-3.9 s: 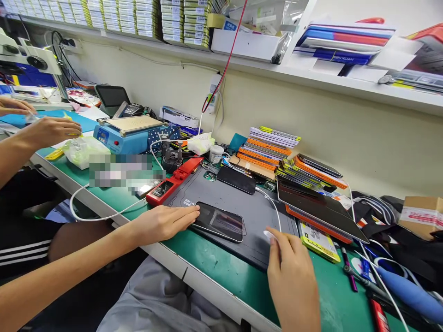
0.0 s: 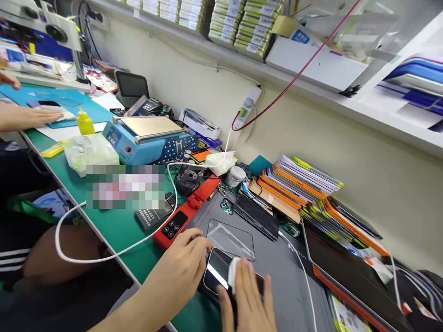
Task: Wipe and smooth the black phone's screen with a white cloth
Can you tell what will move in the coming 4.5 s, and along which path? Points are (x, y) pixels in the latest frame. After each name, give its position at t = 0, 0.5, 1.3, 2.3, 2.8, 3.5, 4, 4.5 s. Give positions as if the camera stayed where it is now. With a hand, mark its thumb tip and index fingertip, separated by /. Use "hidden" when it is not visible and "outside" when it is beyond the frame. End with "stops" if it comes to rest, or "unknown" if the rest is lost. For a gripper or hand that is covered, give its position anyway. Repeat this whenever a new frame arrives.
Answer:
white cloth: (234, 274) (224, 271) (206, 291) (216, 276) (207, 300) (216, 258) (231, 296) hidden
left hand: (199, 252)/(212, 254) (192, 258)/(215, 248) (172, 268)/(162, 300) (177, 270)/(172, 299) (177, 267)/(175, 292) stops
right hand: (218, 288)/(238, 259) (209, 287)/(224, 257) (193, 300)/(208, 265) (211, 297)/(223, 267) (200, 307)/(217, 272) (209, 287)/(223, 257) (223, 310)/(238, 274) unknown

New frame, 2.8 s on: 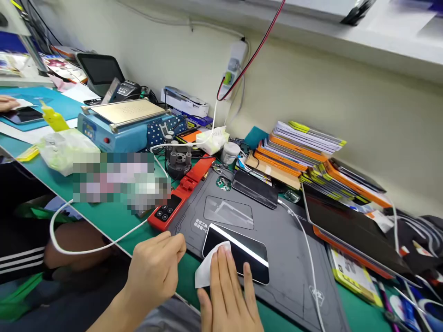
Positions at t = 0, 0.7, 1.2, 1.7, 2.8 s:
white cloth: (208, 265) (215, 228) (231, 259) hidden (209, 245)
right hand: (203, 271)/(215, 240) (210, 254)/(221, 227) (225, 271)/(236, 239) unknown

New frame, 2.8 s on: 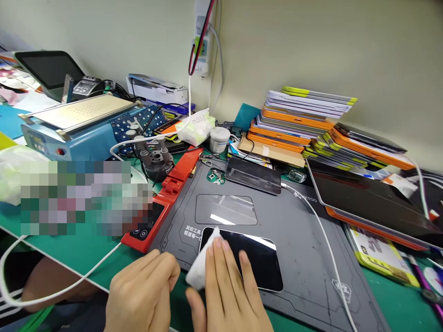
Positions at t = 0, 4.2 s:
left hand: (161, 270)/(162, 298) (164, 268)/(172, 290)

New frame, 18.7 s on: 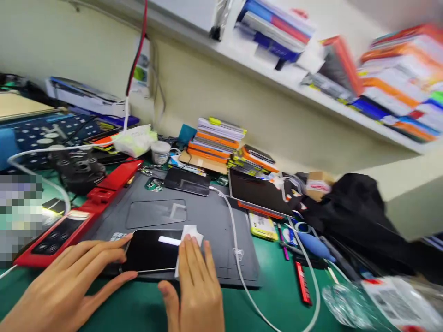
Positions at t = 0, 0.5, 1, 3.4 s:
white cloth: (189, 242) (179, 241) (170, 240) hidden

